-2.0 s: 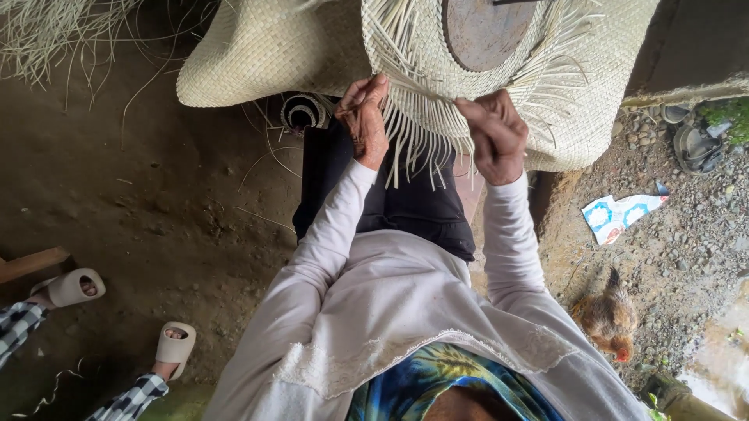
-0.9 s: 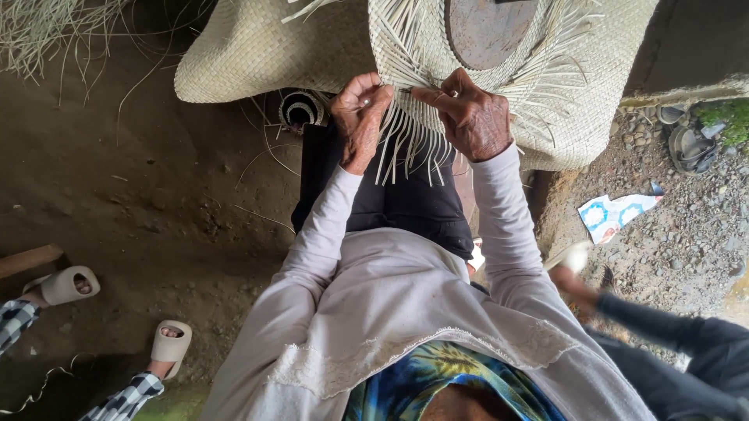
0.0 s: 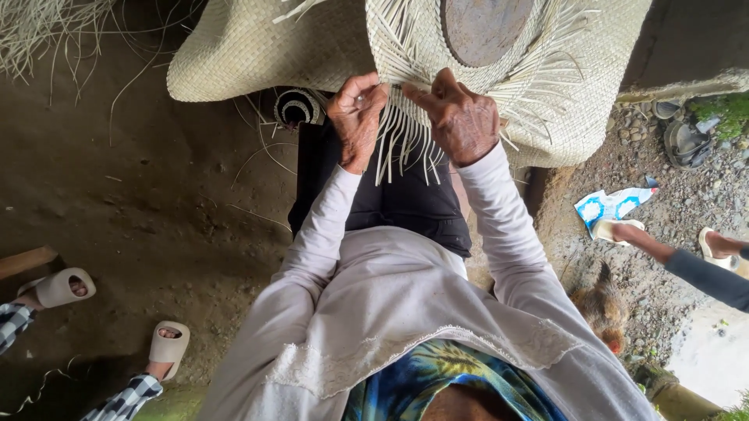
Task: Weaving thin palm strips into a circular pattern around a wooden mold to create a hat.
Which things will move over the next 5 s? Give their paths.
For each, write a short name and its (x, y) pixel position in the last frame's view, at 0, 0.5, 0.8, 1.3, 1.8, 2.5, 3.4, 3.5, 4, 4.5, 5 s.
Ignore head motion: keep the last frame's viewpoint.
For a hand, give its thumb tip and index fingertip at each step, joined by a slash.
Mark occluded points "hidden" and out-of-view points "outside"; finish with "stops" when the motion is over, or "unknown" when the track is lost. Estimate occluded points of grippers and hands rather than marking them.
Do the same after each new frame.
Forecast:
left hand: (387, 91)/(379, 79) (385, 94)/(379, 82) (387, 93)/(381, 83) (387, 93)/(382, 79) (379, 93)/(376, 77) (377, 95)/(377, 79) (389, 101)/(387, 104) (377, 111)/(375, 105) (377, 92)/(372, 84) (383, 91)/(374, 85) (380, 90)/(370, 82)
right hand: (422, 92)/(406, 87) (426, 95)/(405, 88) (427, 96)/(409, 90) (425, 97)/(399, 85) (424, 88)/(395, 79) (411, 87)/(390, 80) (417, 93)/(404, 92) (415, 91)/(405, 92) (417, 91)/(404, 89) (409, 90)/(404, 92) (408, 95)/(398, 92)

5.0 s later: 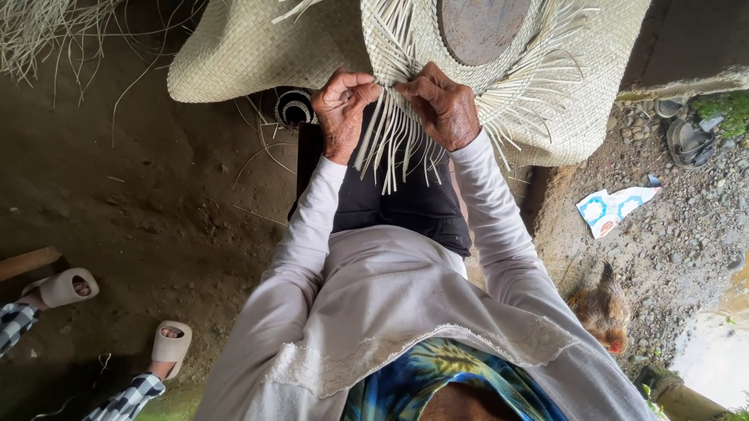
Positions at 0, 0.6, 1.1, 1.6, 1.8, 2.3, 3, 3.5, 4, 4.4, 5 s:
left hand: (380, 91)/(370, 82) (385, 90)/(396, 84) (381, 83)/(382, 82) (379, 82)/(381, 82) (379, 82)/(379, 85) (383, 82)/(378, 86) (388, 100)/(381, 88) stops
right hand: (409, 95)/(399, 92) (406, 90)/(409, 95) (409, 96)/(394, 83) (419, 101)/(390, 82) (451, 97)/(415, 86) (515, 131)/(503, 116) (440, 110)/(413, 98) (435, 100)/(413, 94) (430, 105)/(409, 95) (426, 101)/(405, 90) (438, 104)/(415, 94)

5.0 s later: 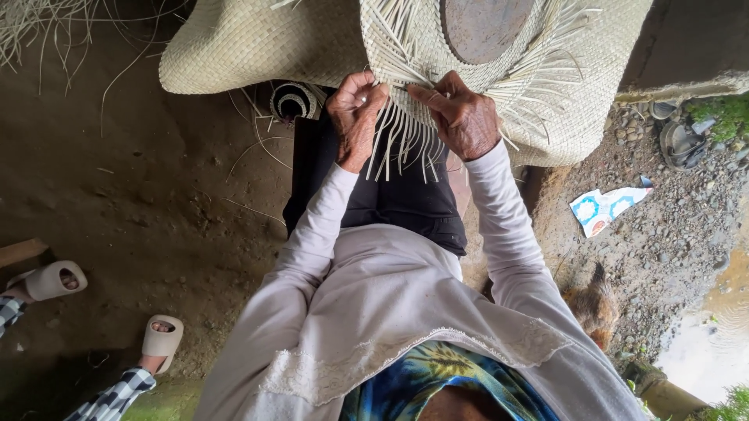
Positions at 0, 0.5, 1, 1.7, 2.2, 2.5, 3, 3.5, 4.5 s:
left hand: (386, 91)/(377, 79) (383, 92)/(377, 77) (383, 91)/(378, 80) (380, 88)/(374, 79) (381, 93)/(378, 80) (378, 91)/(374, 77) (378, 90)/(372, 73) (377, 94)/(375, 78) (376, 104)/(370, 103)
right hand: (434, 97)/(411, 87) (423, 88)/(407, 86) (432, 97)/(407, 88) (421, 90)/(405, 86) (420, 91)/(402, 87) (419, 86)/(399, 82) (411, 90)/(396, 85) (418, 95)/(395, 85) (411, 92)/(405, 92)

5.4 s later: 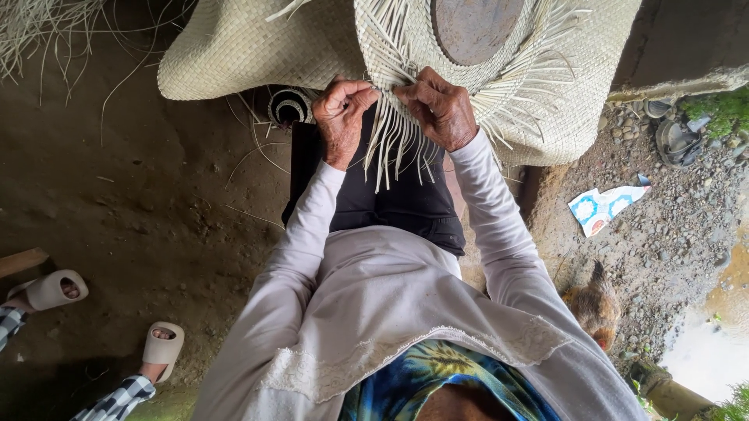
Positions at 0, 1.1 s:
left hand: (379, 95)/(368, 90) (388, 102)/(378, 134)

